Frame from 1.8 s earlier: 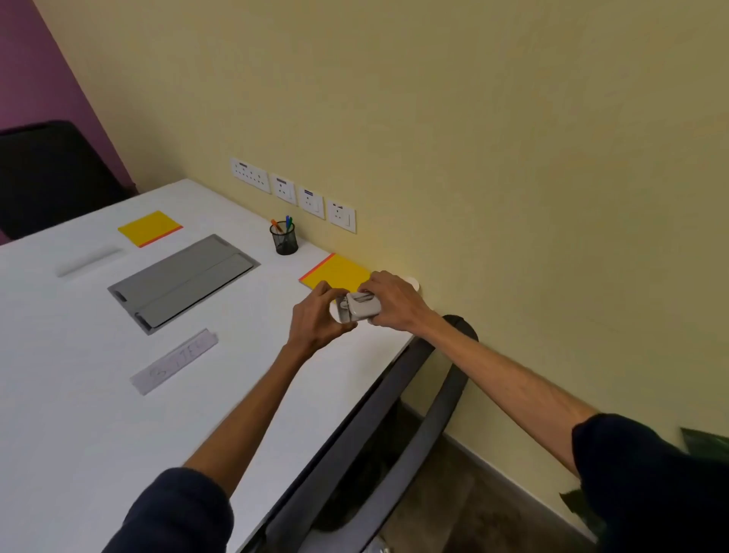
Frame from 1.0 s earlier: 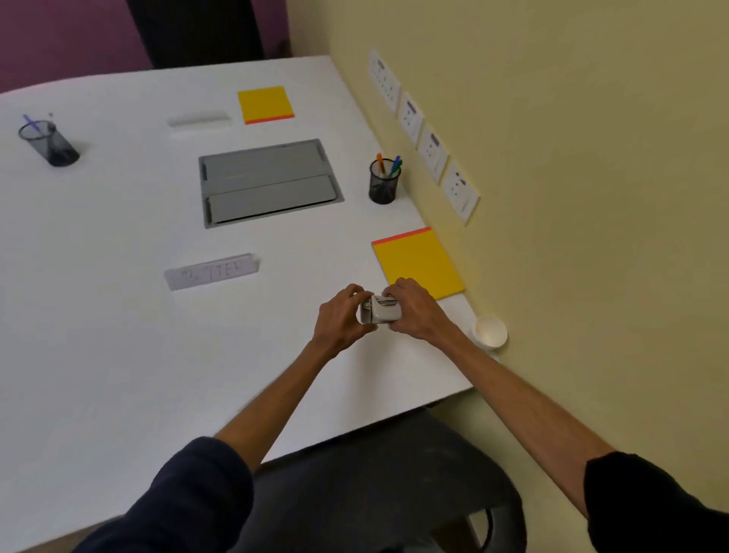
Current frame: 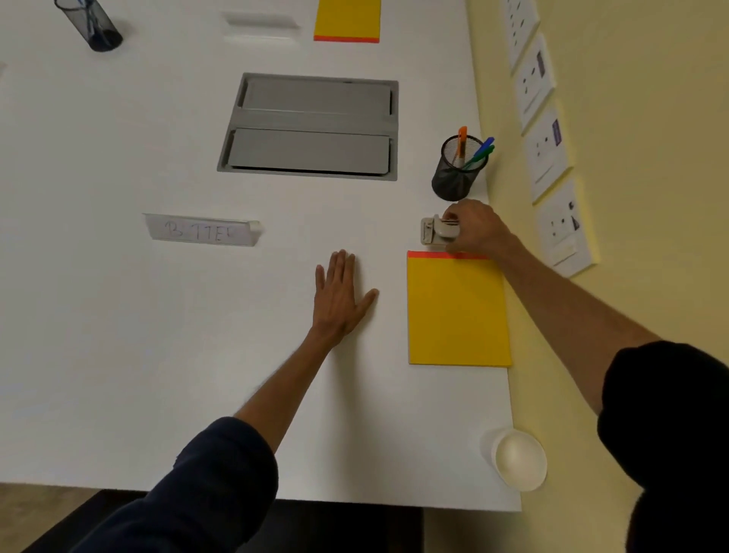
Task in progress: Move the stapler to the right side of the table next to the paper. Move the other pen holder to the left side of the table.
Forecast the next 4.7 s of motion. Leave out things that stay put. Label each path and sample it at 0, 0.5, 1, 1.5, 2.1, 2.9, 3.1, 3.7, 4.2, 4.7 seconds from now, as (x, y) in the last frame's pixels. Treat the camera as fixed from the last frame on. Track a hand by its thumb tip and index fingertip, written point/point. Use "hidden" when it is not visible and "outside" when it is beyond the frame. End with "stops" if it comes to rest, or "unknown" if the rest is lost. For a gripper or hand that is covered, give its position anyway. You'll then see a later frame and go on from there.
left hand: (375, 288)/(347, 255) (370, 287)/(346, 255) (371, 286)/(347, 256) (313, 292)/(296, 267) (77, 328)/(44, 280) outside outside outside outside outside
right hand: (443, 249)/(448, 220) (449, 244)/(451, 219) (430, 234)/(442, 202) (369, 280)/(371, 251) (158, 285)/(179, 264) outside outside outside outside outside

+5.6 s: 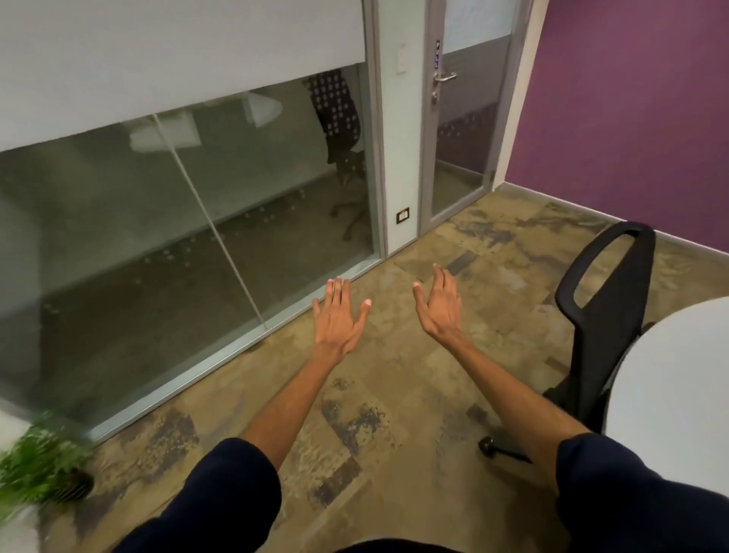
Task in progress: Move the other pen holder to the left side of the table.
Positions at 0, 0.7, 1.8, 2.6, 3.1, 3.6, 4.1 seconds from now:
left hand: (367, 302)/(344, 279) (428, 203)/(418, 194) (549, 147)/(545, 140) (662, 141)/(665, 137) outside outside outside
right hand: (418, 283)/(437, 267) (475, 206)/(490, 202) (579, 156)/(594, 156) (698, 152)/(723, 157) outside outside outside

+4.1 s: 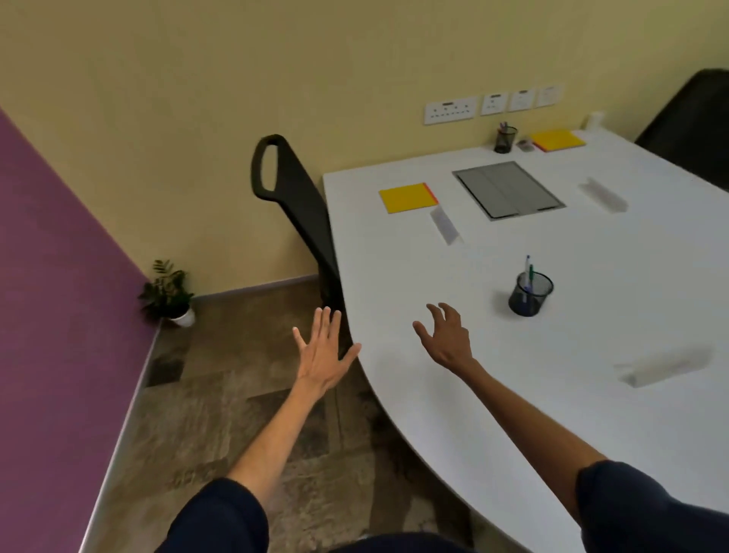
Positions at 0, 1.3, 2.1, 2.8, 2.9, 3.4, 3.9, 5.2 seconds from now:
black mesh pen holder with blue and green pens: (530, 294) (533, 287) (428, 249) (294, 158) (277, 152) (219, 134) (238, 107) (337, 115)
left hand: (359, 342)/(334, 311) (524, 288)/(521, 286) (417, 255)/(413, 243) (281, 153)/(281, 148) (262, 147)/(263, 143) (207, 128)/(208, 128) (227, 103)/(229, 104) (330, 108)/(335, 110)
right hand: (418, 323)/(430, 308) (523, 299)/(540, 283) (426, 259)/(436, 236) (290, 164)/(302, 145) (271, 156)/(285, 139) (214, 136)/(219, 123) (230, 107)/(246, 99) (329, 115)/(349, 114)

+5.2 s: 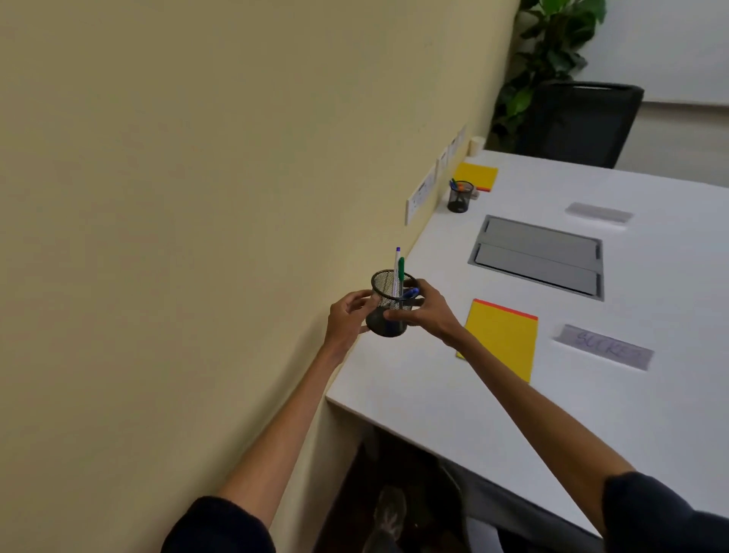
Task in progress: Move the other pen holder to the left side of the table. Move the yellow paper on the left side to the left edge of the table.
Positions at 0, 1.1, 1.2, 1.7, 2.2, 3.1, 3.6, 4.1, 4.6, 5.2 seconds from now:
black mesh pen holder with blue and green pens: (392, 303) (459, 260) (456, 260) (441, 235) (435, 230) stops
yellow paper pad with red strip: (500, 337) (500, 337) (500, 337) (500, 337) (500, 337) (500, 337) (500, 337) (500, 337) (494, 340) (487, 316)
left hand: (378, 299)/(375, 295) (433, 281)/(415, 265) (433, 283)/(416, 266) (434, 283)/(418, 265) (435, 283)/(419, 267) (433, 284)/(418, 268) (424, 283)/(427, 271) (474, 319)/(464, 319) (479, 342)/(464, 331) (462, 316)/(457, 297)
right hand: (385, 315)/(402, 286) (447, 264)/(473, 256) (444, 263)/(470, 255) (430, 241)/(451, 232) (424, 237)/(445, 228) (440, 252)/(449, 248) (498, 315)/(499, 319) (501, 346)/(528, 352) (501, 349)/(527, 355) (495, 328)/(513, 332)

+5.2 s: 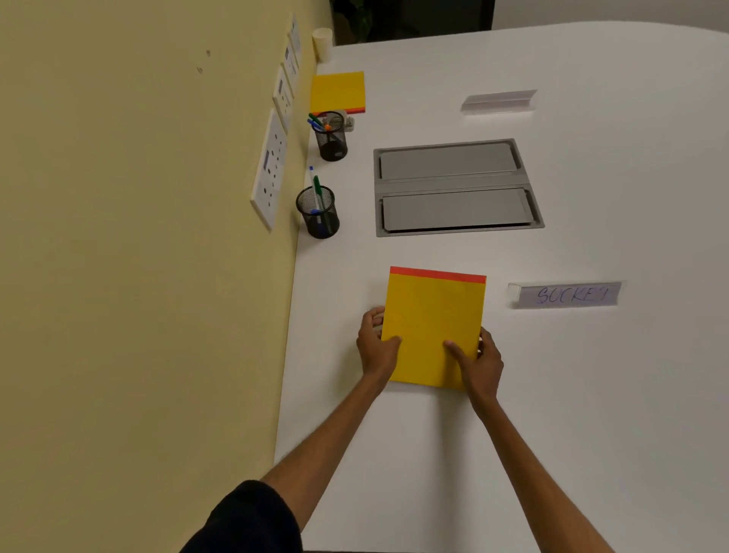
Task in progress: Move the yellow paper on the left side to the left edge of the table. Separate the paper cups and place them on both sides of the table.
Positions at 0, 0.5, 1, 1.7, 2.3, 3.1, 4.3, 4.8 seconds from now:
yellow paper pad with red strip: (433, 327) (345, 309) (331, 314) (329, 314) (329, 314) (337, 317) (337, 317) hidden
left hand: (402, 340)/(385, 313) (344, 340)/(312, 291) (326, 341)/(324, 300) (331, 330)/(322, 306) (334, 328)/(321, 304) (354, 320)/(344, 292) outside unknown
right hand: (449, 341)/(470, 330) (355, 327)/(380, 311) (337, 332)/(371, 308) (340, 332)/(351, 303) (346, 345)/(352, 302) (391, 310)/(402, 276) outside unknown

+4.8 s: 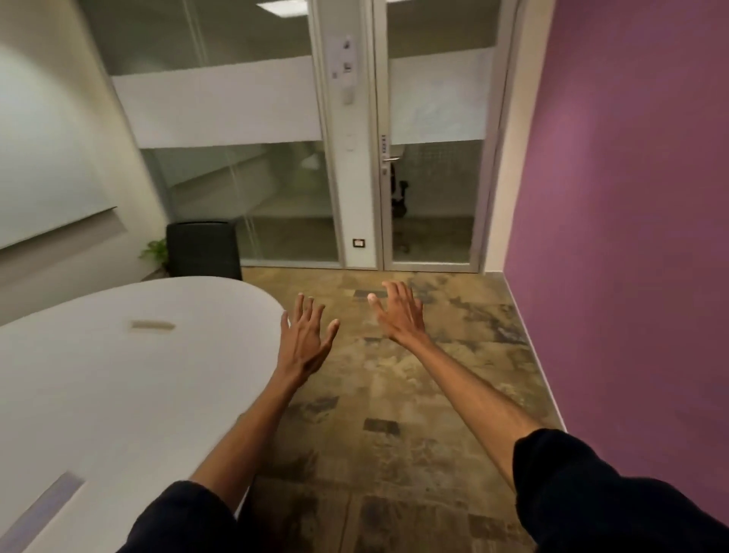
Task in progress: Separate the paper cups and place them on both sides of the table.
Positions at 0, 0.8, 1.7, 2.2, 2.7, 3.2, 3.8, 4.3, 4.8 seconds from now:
left hand: (335, 319)/(323, 308) (353, 259)/(340, 250) (335, 226)/(322, 222) (307, 216)/(293, 213) (285, 206)/(273, 203) (260, 197)/(251, 195) (215, 196)/(204, 197) (177, 203)/(162, 207) (132, 207)/(117, 212)
right hand: (373, 295)/(383, 286) (383, 256)/(397, 244) (350, 218)/(356, 211) (320, 210)/(323, 201) (292, 203)/(294, 197) (264, 193)/(261, 190) (217, 194)/(212, 191) (176, 203)/(170, 201) (131, 202)/(124, 201)

